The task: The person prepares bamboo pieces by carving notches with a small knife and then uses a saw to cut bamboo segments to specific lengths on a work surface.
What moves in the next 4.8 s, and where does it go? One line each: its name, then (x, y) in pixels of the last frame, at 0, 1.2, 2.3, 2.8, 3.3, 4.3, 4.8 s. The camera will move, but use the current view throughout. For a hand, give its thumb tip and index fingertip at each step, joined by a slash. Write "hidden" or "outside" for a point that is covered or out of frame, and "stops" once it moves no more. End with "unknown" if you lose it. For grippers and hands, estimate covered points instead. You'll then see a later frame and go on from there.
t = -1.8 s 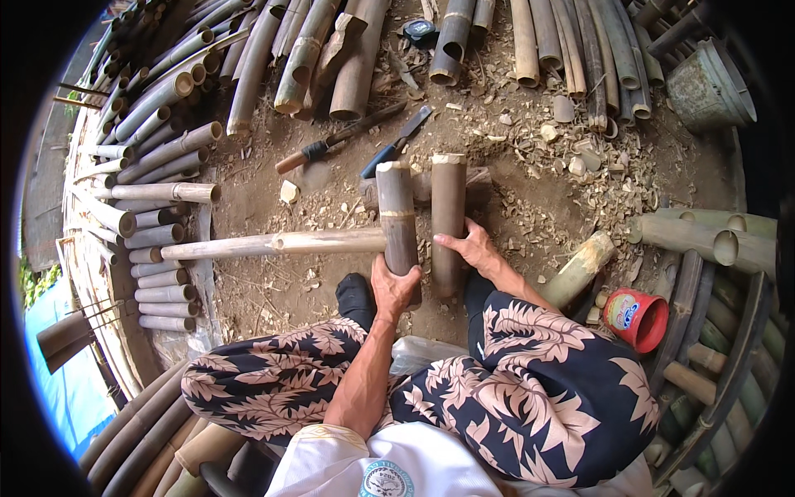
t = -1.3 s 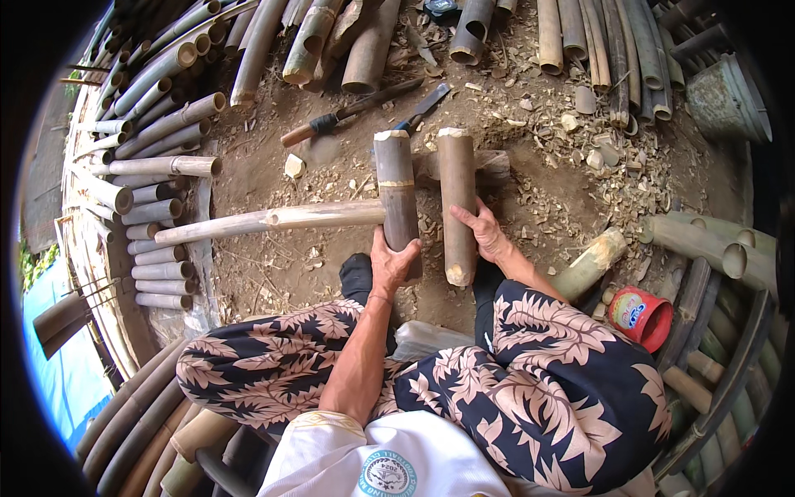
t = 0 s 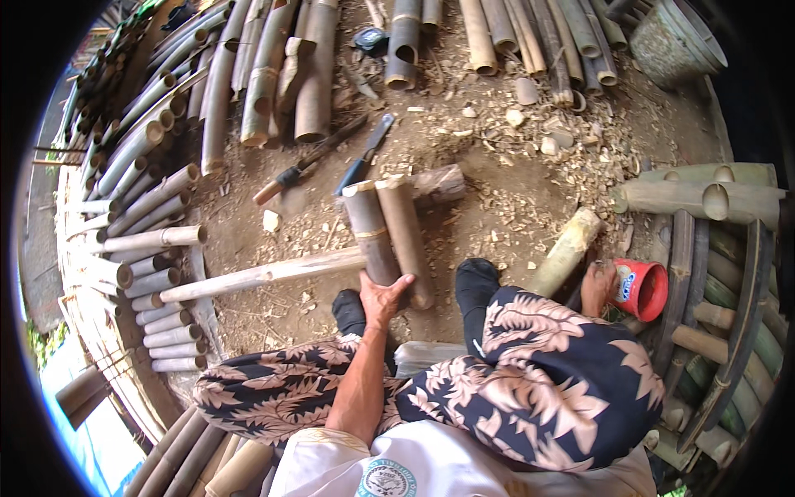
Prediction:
long bamboo pole with short crosspiece: (283, 270) (285, 270) (290, 269) (287, 268) (287, 268) (288, 192) (97, 256)
small dark carving knife: hidden (520, 219) (433, 248) (588, 189) (609, 184) (603, 199) (603, 199)
machete with black-wrapped wooden handle: (311, 160) (311, 160) (311, 160) (311, 160) (327, 166) (595, 259) (690, 310)
left hand: (410, 277)/(375, 267) (413, 273)/(377, 266) (416, 272)/(379, 264) (345, 219)/(331, 220) (303, 202)/(287, 207) (256, 227)/(252, 209) unknown
right hand: (592, 263)/(611, 260) (520, 236)/(520, 221) (442, 252)/(442, 242) (595, 210)/(599, 185) (607, 209)/(622, 182) (657, 353)/(663, 330) (691, 363)/(704, 327)

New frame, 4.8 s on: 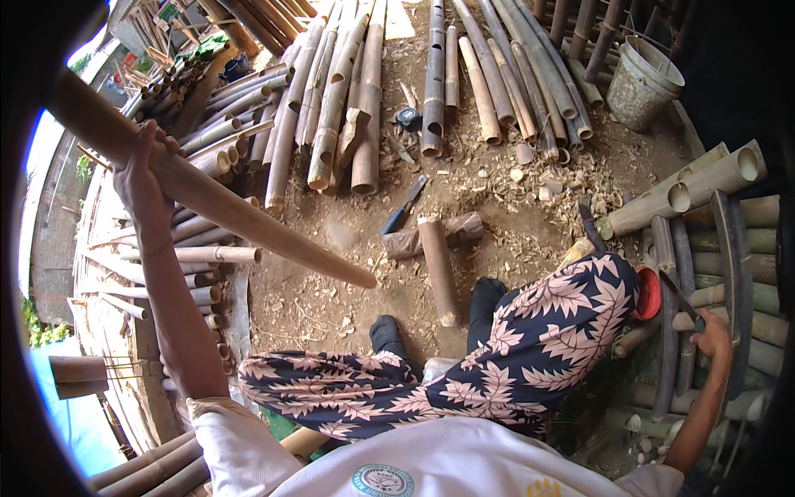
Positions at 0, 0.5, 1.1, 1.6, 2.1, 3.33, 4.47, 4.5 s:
long bamboo pole with short crosspiece: (211, 199) (224, 313) (289, 370) (296, 363) (305, 356) (272, 291) (289, 261) (289, 261)
machete with black-wrapped wooden handle: (683, 302) (685, 220) (650, 211) (607, 210) (523, 276) (568, 181) (665, 183) (662, 187)
short brown wooden log block: (434, 235) (434, 235) (434, 235) (434, 235) (434, 235) (434, 235) (441, 206) (441, 204)
left hand: (152, 128)/(156, 134) (197, 310)/(176, 283) (206, 450)/(170, 399) (207, 450)/(169, 401) (204, 446)/(167, 397) (233, 291)/(242, 287) (417, 232)/(411, 203) (417, 227)/(410, 198)
right hand: (695, 344)/(698, 309) (683, 267)/(693, 240) (647, 252)/(653, 227) (606, 247)/(609, 227) (530, 279)/(534, 272) (578, 217)/(582, 203) (658, 216)/(666, 193) (654, 216)/(662, 193)

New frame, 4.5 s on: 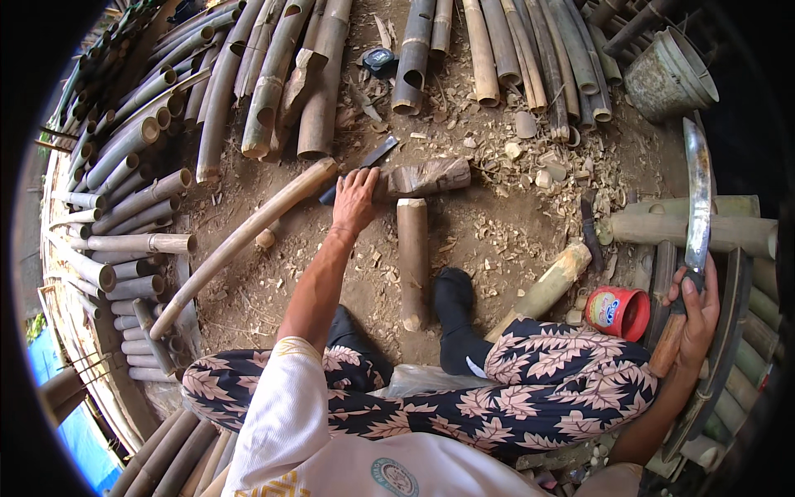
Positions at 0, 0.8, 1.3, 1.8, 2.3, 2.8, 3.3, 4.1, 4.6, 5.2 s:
short brown bamboo segment: (414, 262) (416, 227) (412, 223) (402, 207) stops
machete with black-wrapped wooden handle: (698, 236) (683, 253) (711, 236) (504, 187) (327, 158) (342, 199) (350, 225) (346, 227) (348, 231) (351, 201)
thick green bamboo mallet with frayed end: (547, 287) (547, 287) (547, 287) (547, 287) (552, 286) (550, 276) (547, 225) (520, 127) (589, 139) (567, 155)
left hand: (382, 203)/(376, 168) (424, 224)/(413, 210) (420, 215)/(405, 203) (457, 228)/(429, 211) (318, 216)/(318, 205) (323, 223)/(303, 229) (338, 233)/(306, 238) (340, 236)/(313, 241) (344, 240)/(319, 242) (349, 209)/(319, 199)
right hand: (688, 280)/(698, 247) (679, 285)/(684, 254) (704, 266)/(717, 226) (494, 255)/(533, 211) (525, 297)/(551, 307) (529, 315)/(559, 288) (536, 284)/(559, 234) (500, 172)/(548, 110) (579, 138)/(612, 99) (553, 201)/(573, 155)

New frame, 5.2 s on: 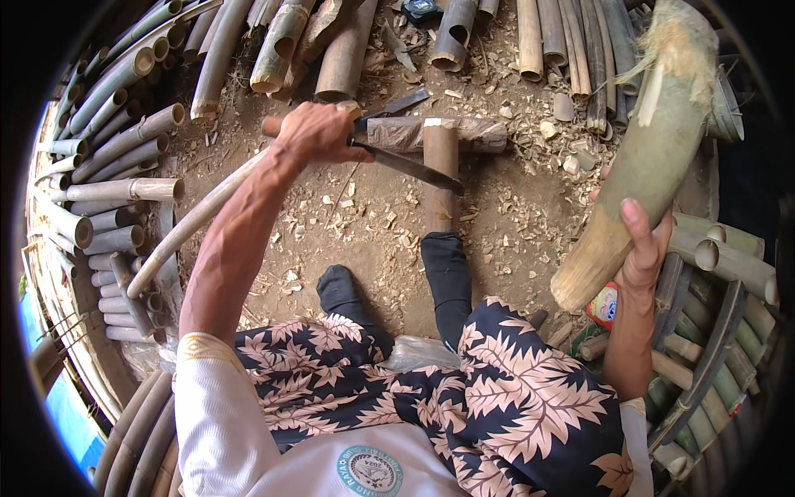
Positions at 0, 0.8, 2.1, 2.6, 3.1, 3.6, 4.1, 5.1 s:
machete with black-wrapped wooden handle: (373, 153) (369, 233) (369, 208) (364, 200) (366, 197) (360, 187) (364, 151) (363, 151)
thick green bamboo mallet with frayed end: (646, 162) (571, 183) (477, 309) (508, 219) (439, 333) (476, 281) (614, 177) (584, 164)
left hand: (370, 162)/(335, 147) (341, 244)/(334, 236) (341, 214)/(333, 209) (336, 207)/(329, 202) (339, 203)/(328, 199) (351, 196)/(331, 180) (357, 158)/(318, 156) (352, 160)/(314, 157)
right hand: (623, 203)/(637, 158) (553, 239)/(576, 190) (498, 282)/(477, 274) (532, 231)/(512, 201) (508, 268)/(488, 232) (524, 311)/(531, 253) (599, 256)/(600, 209) (577, 236)/(565, 188)

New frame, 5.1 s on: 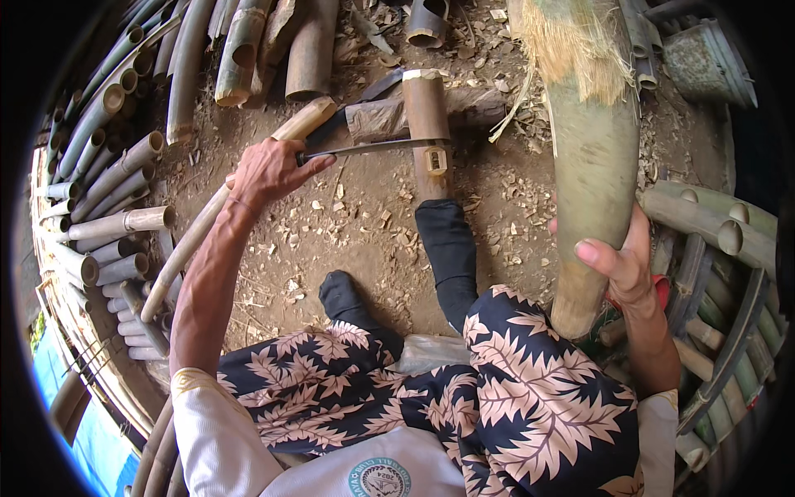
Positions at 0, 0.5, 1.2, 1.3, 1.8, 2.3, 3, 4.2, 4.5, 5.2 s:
short brown bamboo segment: (429, 134) (429, 134) (429, 134) (429, 134) (429, 134) (429, 134) (429, 134) (428, 123) (443, 144) (427, 155)
small dark carving knife: (625, 211) (625, 211) (625, 211) (625, 211) (625, 211) (625, 211) (625, 211) (607, 243) (657, 349) (669, 349)
machete with black-wrapped wooden handle: (344, 150) (345, 149) (347, 155) (344, 154) (359, 200) (349, 187) (248, 136) (263, 143) stops
thick green bamboo mallet with frayed end: (594, 155) (463, 138) (608, 90) (448, 144) (555, 88) (479, 197) (532, 240) (454, 271) stops
left hand: (332, 163)/(295, 163) (335, 160)/(297, 162) (337, 166)/(290, 177) (337, 164)/(290, 175) (334, 218)/(323, 200) (318, 193)/(308, 186) (267, 166)/(243, 166) (440, 168)/(410, 162) (443, 187)/(424, 183) (453, 190)/(423, 192)
right hand: (587, 244)/(573, 177) (489, 220)/(517, 150) (552, 135)/(602, 86) (493, 219)/(502, 146) (554, 166)/(594, 90) (520, 207)/(481, 174) (551, 317)/(566, 277) (590, 229)/(604, 220) (655, 330)/(649, 316) (677, 309)/(674, 303)

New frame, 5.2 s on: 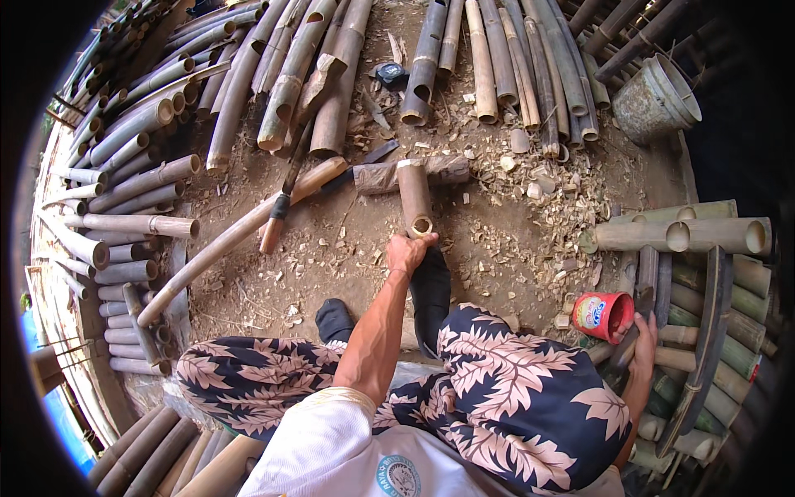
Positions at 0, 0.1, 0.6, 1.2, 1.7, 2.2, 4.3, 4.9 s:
small dark carving knife: (634, 333) (626, 334) (494, 205) (470, 193) (435, 237) (449, 175) (401, 219) (403, 211)
left hand: (435, 236)/(411, 241) (439, 237)/(417, 239) (440, 244)/(421, 248) (450, 242)/(476, 237) (438, 255)/(439, 282) (427, 230)/(447, 228) (388, 267)/(372, 267) (385, 260)/(377, 257)
right hand: (640, 312)/(638, 309) (630, 309)/(627, 298) (508, 268)/(504, 242) (481, 253)/(472, 241) (442, 292)/(440, 272) (447, 241)/(445, 236) (406, 236)/(392, 251) (410, 234)/(401, 245)

